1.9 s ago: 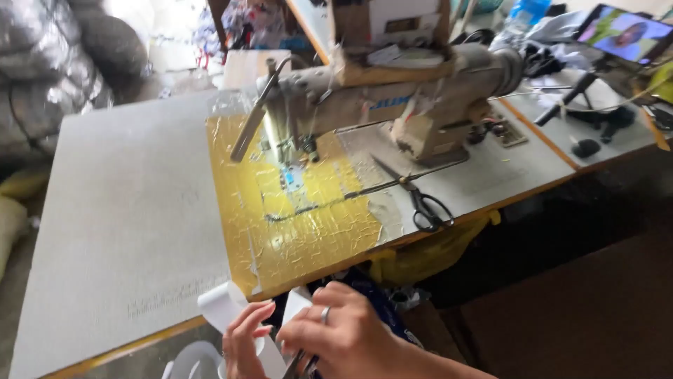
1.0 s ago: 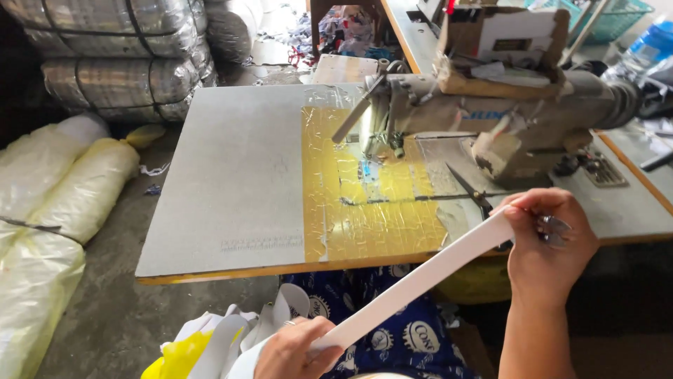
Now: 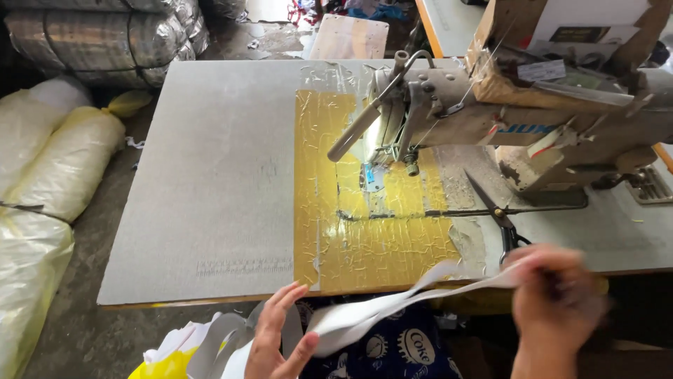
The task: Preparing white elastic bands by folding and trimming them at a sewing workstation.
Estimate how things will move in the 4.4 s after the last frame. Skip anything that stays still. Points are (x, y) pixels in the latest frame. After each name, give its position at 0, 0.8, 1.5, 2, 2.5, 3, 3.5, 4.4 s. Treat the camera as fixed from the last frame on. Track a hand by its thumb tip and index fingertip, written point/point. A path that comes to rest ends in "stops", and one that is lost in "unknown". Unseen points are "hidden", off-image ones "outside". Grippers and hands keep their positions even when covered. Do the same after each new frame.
white elastic band loop: (405, 300) (413, 300) (361, 272) (305, 293) (304, 293) (288, 358) (317, 257) (326, 304)
dark blue thread snips: (563, 286) (574, 258) (481, 253) (341, 332) (338, 328) (338, 316) (419, 219) (358, 271)
bunch of white elastic loops: (231, 347) (230, 377) outside outside outside outside outside outside
left hand: (313, 334)/(305, 289) (325, 350)/(307, 346) (247, 302)/(235, 293) (323, 340)/(323, 335) (321, 338)/(321, 341) (267, 329)/(258, 354) (292, 299)/(286, 287) (329, 301)/(317, 305)
right hand: (525, 262)/(528, 267) (526, 227)/(535, 242) (460, 250)/(471, 235) (342, 353)/(332, 318) (341, 336)/(341, 317) (309, 347)/(318, 334) (397, 236)/(394, 229) (334, 298)/(333, 298)

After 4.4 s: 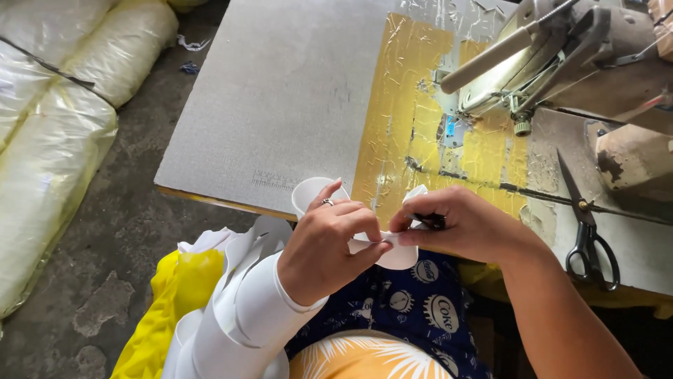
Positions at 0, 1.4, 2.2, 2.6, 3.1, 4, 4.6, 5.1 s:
white elastic band loop: (384, 244) (357, 252) (349, 271) (321, 273) (306, 198) (315, 160) (312, 165) (327, 174)
dark blue thread snips: (429, 221) (439, 254) (405, 242) (427, 243) (446, 243) (423, 236) (420, 237) (556, 241)
bunch of white elastic loops: (242, 316) (230, 326) (226, 337) (210, 346) (210, 299) (263, 309) (266, 314) (271, 306)
left hand: (386, 243)/(373, 244) (366, 240)/(371, 232) (368, 248)/(369, 246) (296, 232)/(290, 215) (180, 149)/(177, 146) (390, 231)/(390, 220) (395, 235)/(395, 223) (411, 231)/(388, 160)
right hand: (396, 241)/(395, 241) (418, 260)/(412, 235) (407, 247)/(403, 243) (333, 324)/(327, 329) (411, 243)/(411, 251) (405, 237)/(396, 226) (406, 234)/(397, 227) (490, 213)/(492, 203)

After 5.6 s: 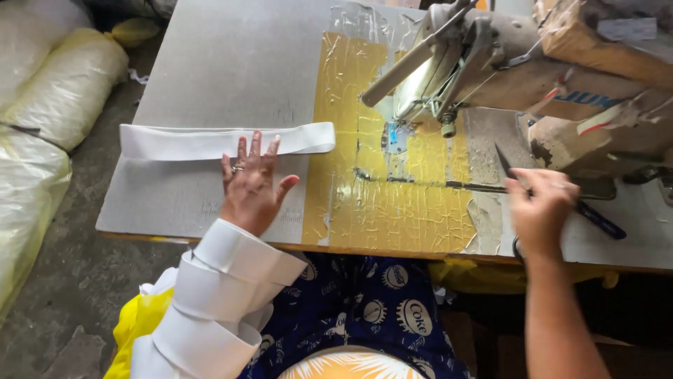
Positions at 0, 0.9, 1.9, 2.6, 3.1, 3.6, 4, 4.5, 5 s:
white elastic band loop: hidden hidden (247, 274) (342, 310) (342, 275) (355, 289) (439, 260) (324, 246) (334, 288)
large black-handled scissors: (513, 177) (513, 177) (513, 177) (513, 177) (513, 177) (513, 177) (513, 177) (513, 177) (525, 218)
bunch of white elastic loops: (216, 305) (230, 297) (214, 341) (258, 268) (255, 282) (252, 298) (217, 313) (225, 308) (219, 322)
left hand: (295, 177)/(276, 139) (306, 182)/(291, 156) (276, 182)/(272, 157) (314, 292)/(319, 294) (305, 304)/(300, 268) (378, 308)/(373, 288) (319, 313)/(304, 301) (167, 242)/(154, 241) (208, 228)/(219, 222)
right hand: (508, 182)/(515, 172) (381, 157)/(379, 159) (259, 288)/(278, 271) (350, 299)/(343, 291) (357, 280)/(357, 268) (375, 284)/(366, 272) (579, 208)/(598, 202) (501, 253)/(504, 246) (466, 158)/(483, 162)

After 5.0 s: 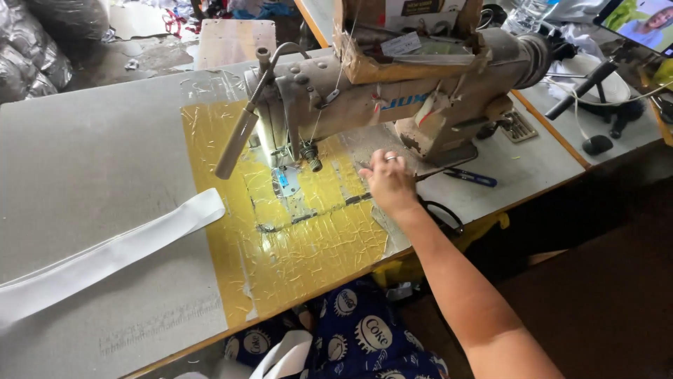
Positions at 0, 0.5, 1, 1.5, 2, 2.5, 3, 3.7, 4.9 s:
white elastic band loop: (284, 356) (248, 374) outside outside outside outside (117, 347) (245, 316) (268, 366)
large black-handled scissors: (426, 202) (336, 277) (324, 314) (321, 306) (281, 331) (253, 285) (265, 247) (295, 213) (323, 286)
left hand: (110, 372)/(123, 358) (254, 359)/(254, 352) (258, 367)/(255, 363) (251, 359)/(250, 360) (154, 370)/outside outside outside (254, 329)/(241, 339) (250, 377)/(231, 338)
right hand: (359, 171)/(374, 168) (292, 322)/(301, 310) (273, 368)/(282, 343) (275, 344)/(290, 334) outside/(233, 368) (222, 366)/(166, 312) (242, 297)/(228, 288) (234, 233)/(241, 247) (297, 337)/(299, 338)

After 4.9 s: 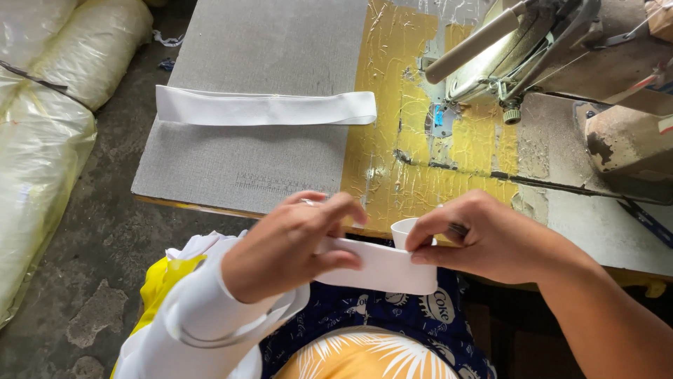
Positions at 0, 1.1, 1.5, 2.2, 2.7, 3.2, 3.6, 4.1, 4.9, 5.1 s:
white elastic band loop: (379, 267) (386, 253) (365, 253) (365, 253) (258, 248) (297, 186) (279, 154) (280, 154) (280, 159) (296, 175)
large black-handled scissors: (457, 231) (436, 219) (450, 237) (429, 236) (419, 275) (476, 220) (440, 214) (433, 213) (432, 208) (430, 200)
bunch of white elastic loops: (200, 321) (216, 343) (224, 338) (218, 339) (220, 313) (208, 314) (249, 321) stops
left hand: (361, 267)/(361, 225) (369, 235)/(370, 232) (382, 243)/(382, 238) (383, 236)/(380, 236) (76, 205)/(75, 191) (227, 164)/(189, 143) (371, 214)/(371, 213) (375, 222)/(372, 211) (376, 215)/(371, 200) (360, 224)/(355, 175)
right hand: (413, 259)/(414, 262) (414, 241)/(411, 227) (396, 250)/(392, 239) (396, 269)/(382, 222) (375, 287)/(367, 293) (398, 228)/(415, 235) (377, 236)/(381, 213) (390, 218)/(386, 229) (373, 236)/(383, 223) (386, 201)/(393, 205)

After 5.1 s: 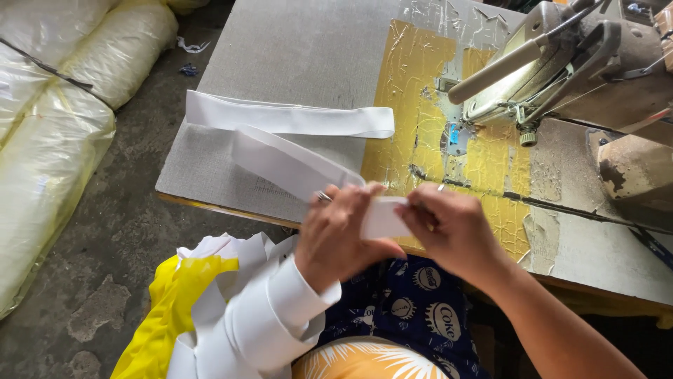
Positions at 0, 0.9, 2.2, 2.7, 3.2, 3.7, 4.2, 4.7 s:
white elastic band loop: (316, 179) (293, 115) stops
white elastic band loop: hidden (223, 192) (386, 202) (393, 238) (408, 273) (419, 256) (430, 225) (385, 188)
large black-handled scissors: (446, 210) (435, 175) (461, 222) (472, 217) (482, 237) (492, 258) (599, 212) (564, 202)
bunch of white elastic loops: (258, 321) (200, 274) (251, 333) (256, 308) (254, 312) (275, 317) (247, 321) (227, 330)
left hand: (373, 231)/(372, 182) (309, 127)/(275, 65) (314, 190)/(344, 157) (377, 234)/(378, 206) (409, 268)/(405, 256) (436, 261)/(437, 232) (313, 266)/(293, 263) (211, 199)/(199, 188)
right hand: (402, 210)/(409, 214) (342, 166)/(356, 155) (412, 219)/(406, 211) (414, 240)/(408, 221) (421, 256)/(416, 222) (434, 246)/(429, 249) (568, 168)/(582, 167) (544, 169)/(550, 171)

